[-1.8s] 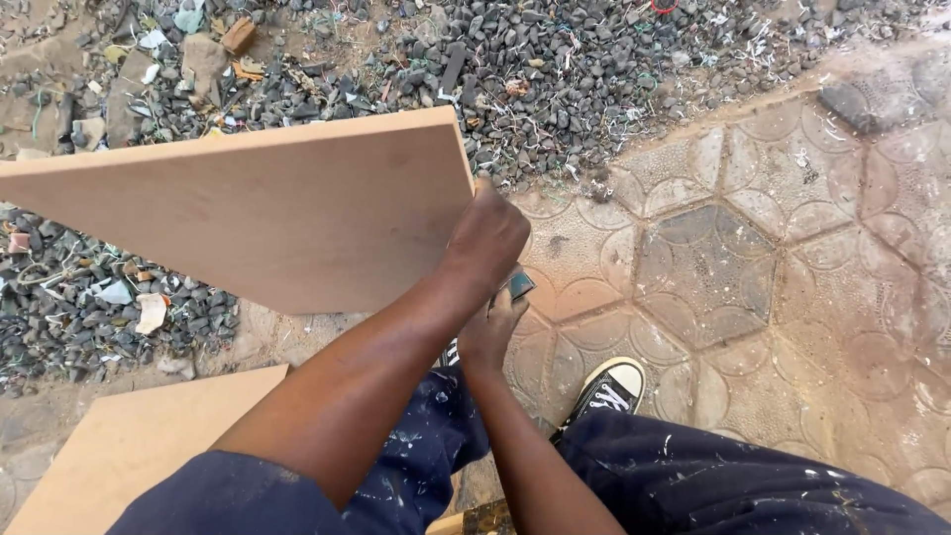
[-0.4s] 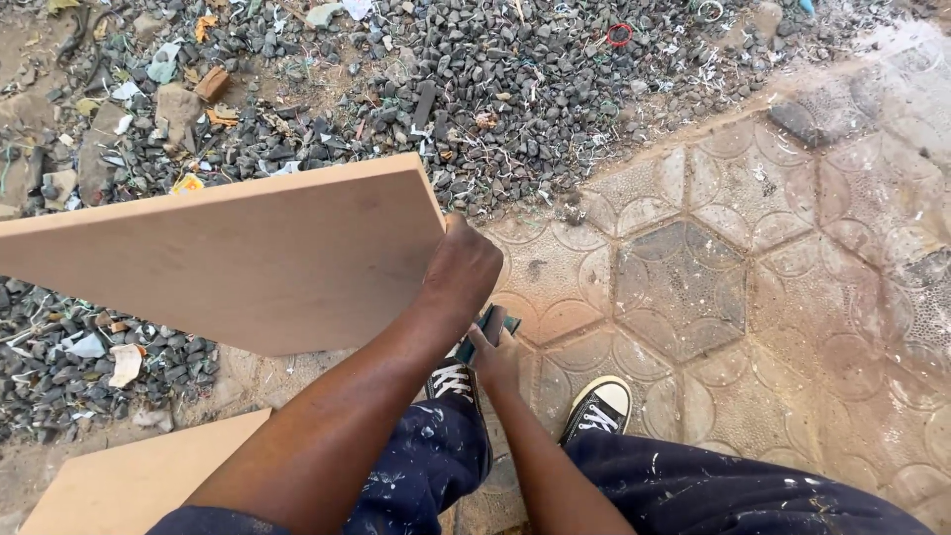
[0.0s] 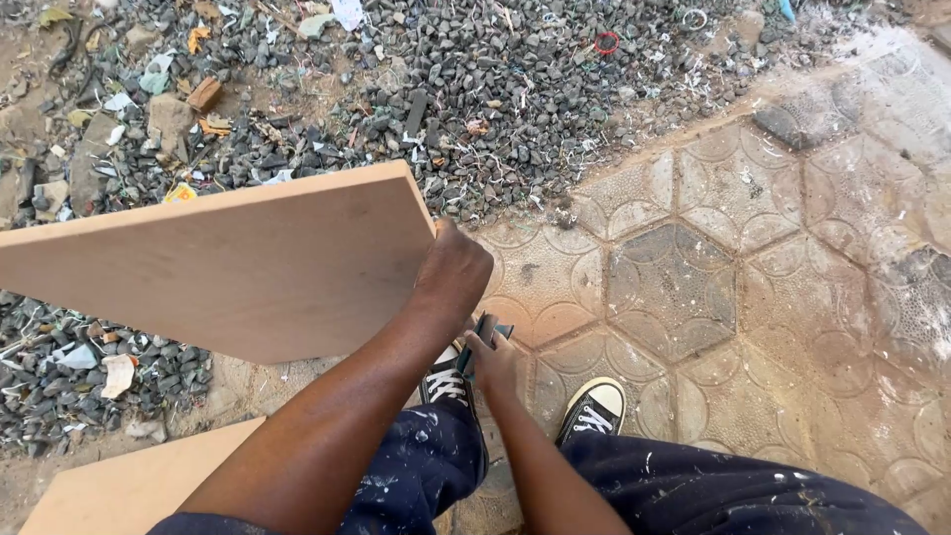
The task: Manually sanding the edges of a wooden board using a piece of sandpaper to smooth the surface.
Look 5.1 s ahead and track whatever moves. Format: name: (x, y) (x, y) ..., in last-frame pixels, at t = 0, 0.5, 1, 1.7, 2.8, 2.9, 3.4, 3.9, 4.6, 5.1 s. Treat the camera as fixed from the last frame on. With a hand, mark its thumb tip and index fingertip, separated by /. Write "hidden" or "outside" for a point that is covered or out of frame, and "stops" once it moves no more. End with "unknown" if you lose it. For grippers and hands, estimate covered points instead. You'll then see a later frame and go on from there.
brown wooden board: (250, 263) (247, 262) (240, 262) (232, 259) (232, 243) stops
folded teal-backed sandpaper: (486, 334) (485, 334) (488, 318) (481, 329) (478, 315) (480, 318) (481, 309) (482, 310) (486, 317) (479, 309)
left hand: (459, 259)/(462, 273) (448, 257)/(452, 273) (442, 261)/(445, 278) (432, 258)/(438, 274) (439, 249)/(436, 260) stops
right hand: (470, 334)/(472, 346) (467, 336)/(476, 345) (462, 325)/(467, 325) (456, 340)/(465, 338) (461, 334)/(464, 336) (470, 336)/(470, 341) (473, 329)/(474, 324) (468, 323)/(471, 319) (480, 338)/(477, 341) (467, 330)/(471, 330)

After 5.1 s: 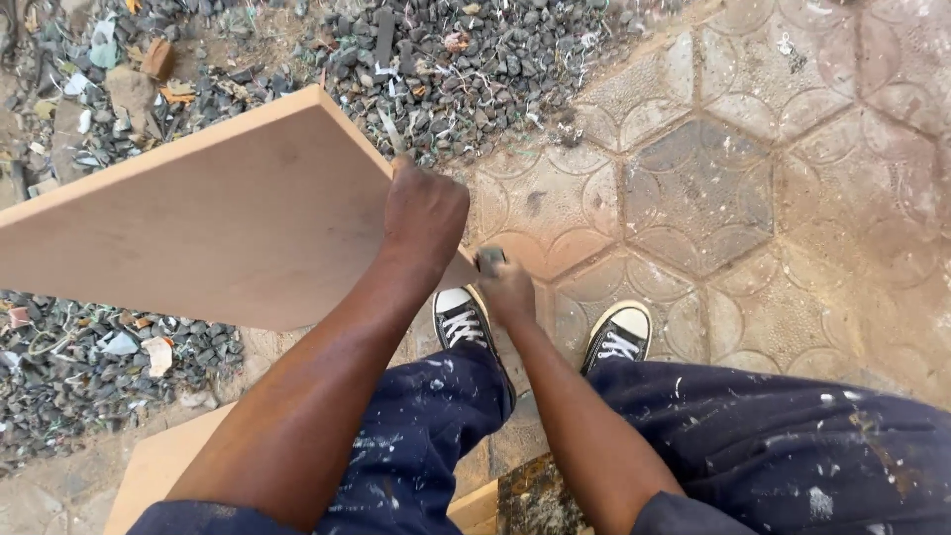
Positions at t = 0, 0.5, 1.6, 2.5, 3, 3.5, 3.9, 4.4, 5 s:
brown wooden board: (214, 220) (216, 225) (218, 222) (236, 212) (242, 192) (230, 195) stops
folded teal-backed sandpaper: (489, 260) (484, 257) (495, 267) (494, 268) (489, 248) (501, 269) (500, 269) (503, 279) (492, 256)
left hand: (428, 203)/(429, 213) (427, 206)/(432, 216) (430, 196)/(437, 212) (438, 203)/(438, 219) (433, 189)/(435, 191) stops
right hand: (479, 284)/(484, 283) (499, 275)/(478, 272) (484, 277)/(490, 278) (478, 287)/(480, 289) (468, 271)/(478, 265) (495, 291)/(494, 287) (491, 287)/(492, 286) (496, 298)/(496, 302) (499, 286)/(497, 284)

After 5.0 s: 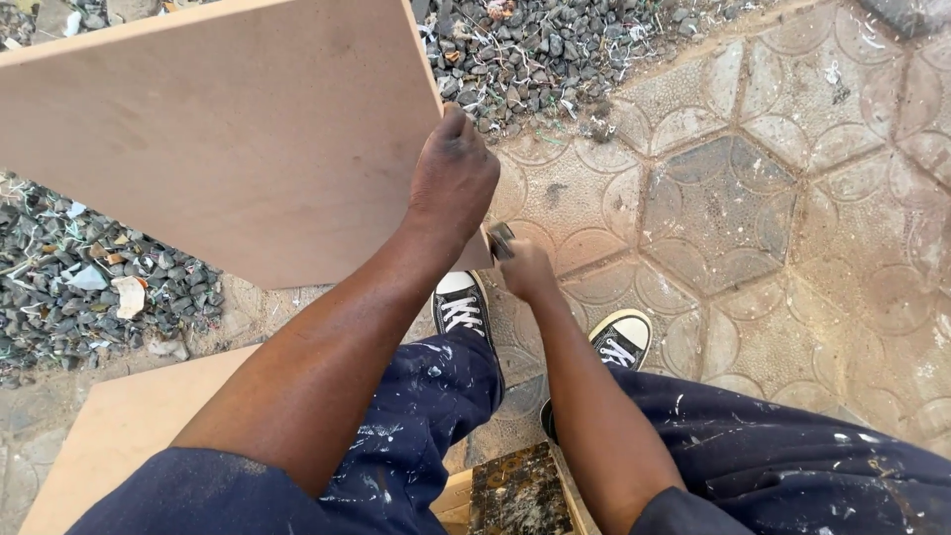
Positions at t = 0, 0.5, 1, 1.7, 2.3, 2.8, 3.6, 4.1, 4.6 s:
folded teal-backed sandpaper: (499, 239) (491, 232) (508, 250) (508, 248) (510, 239) (508, 250) (504, 219) (502, 213) (498, 235)
right hand: (502, 271)/(500, 269) (511, 250)/(500, 252) (508, 259)/(502, 256) (464, 251)/(506, 242) (489, 264)/(494, 263) (497, 281)/(491, 283) (503, 243)/(500, 230) (494, 238)/(495, 223) (497, 260)/(489, 254)

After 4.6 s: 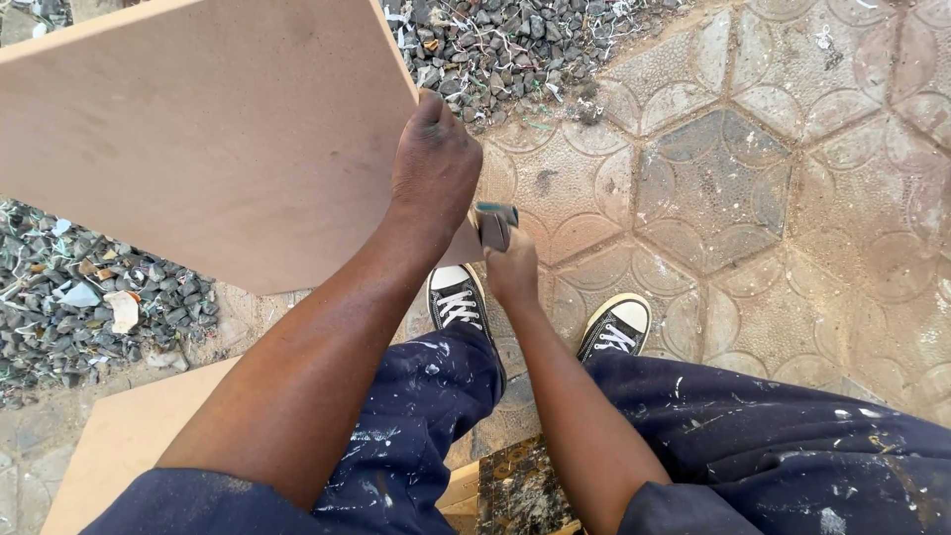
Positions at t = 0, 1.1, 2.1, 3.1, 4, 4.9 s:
folded teal-backed sandpaper: (495, 223) (499, 224) (495, 215) (496, 233) (484, 191) (502, 241)
right hand: (494, 248)/(487, 243) (490, 246)/(490, 247) (489, 234)/(484, 244) (482, 252)/(483, 257) (483, 212)/(482, 210) (491, 266)/(492, 265)

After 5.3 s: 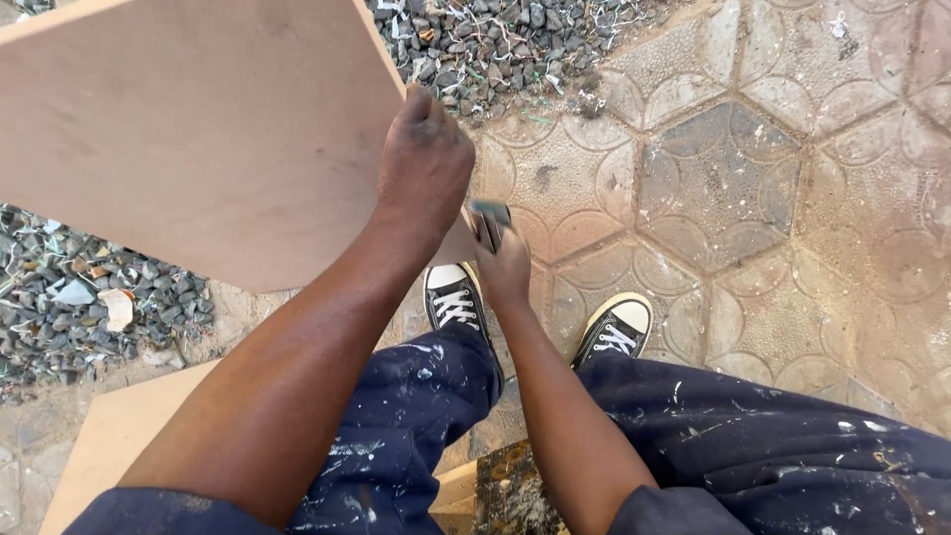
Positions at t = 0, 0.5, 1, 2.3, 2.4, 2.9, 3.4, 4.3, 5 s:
brown wooden board: (220, 123) (222, 123) (210, 125) (216, 132) (212, 134) (214, 135) (208, 129) (202, 123) (198, 136)
folded teal-backed sandpaper: (489, 220) (479, 210) (477, 216) (497, 246) (498, 251) (498, 244) (497, 237) (476, 203) (486, 228)
right hand: (474, 242)/(480, 244) (471, 243)/(472, 205) (467, 243)/(472, 226) (482, 268)/(486, 275) (488, 277)/(488, 280) (492, 266)/(494, 264) (492, 258)/(497, 255) (483, 231)/(470, 227) (499, 274)/(488, 260)

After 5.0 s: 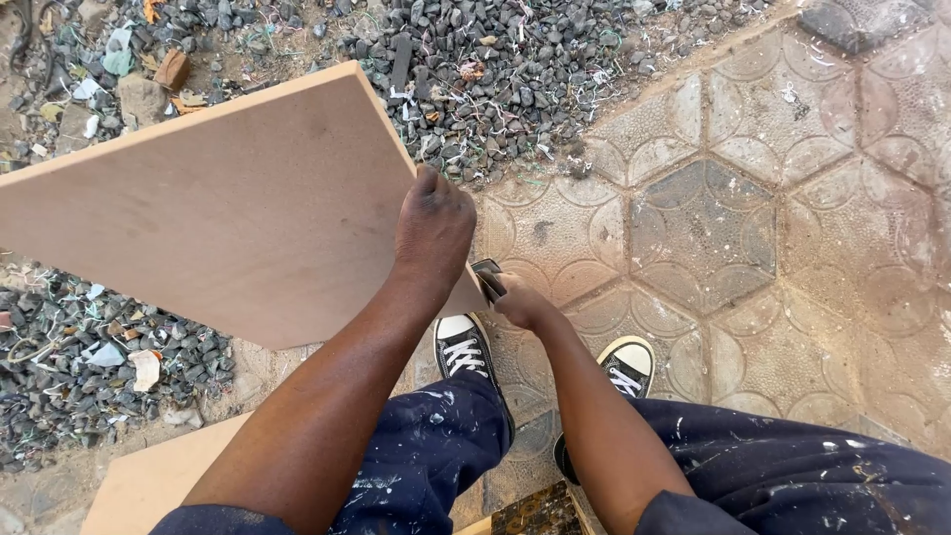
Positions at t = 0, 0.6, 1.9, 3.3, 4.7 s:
brown wooden board: (241, 208) (245, 198) (254, 193) (254, 203) (257, 200)
folded teal-backed sandpaper: (487, 278) (482, 258) (484, 262) (491, 305) (486, 258)
right hand: (502, 320)/(490, 306) (471, 286)/(477, 288) (489, 279)/(491, 288) (465, 307)/(501, 298) (475, 283)/(473, 293)

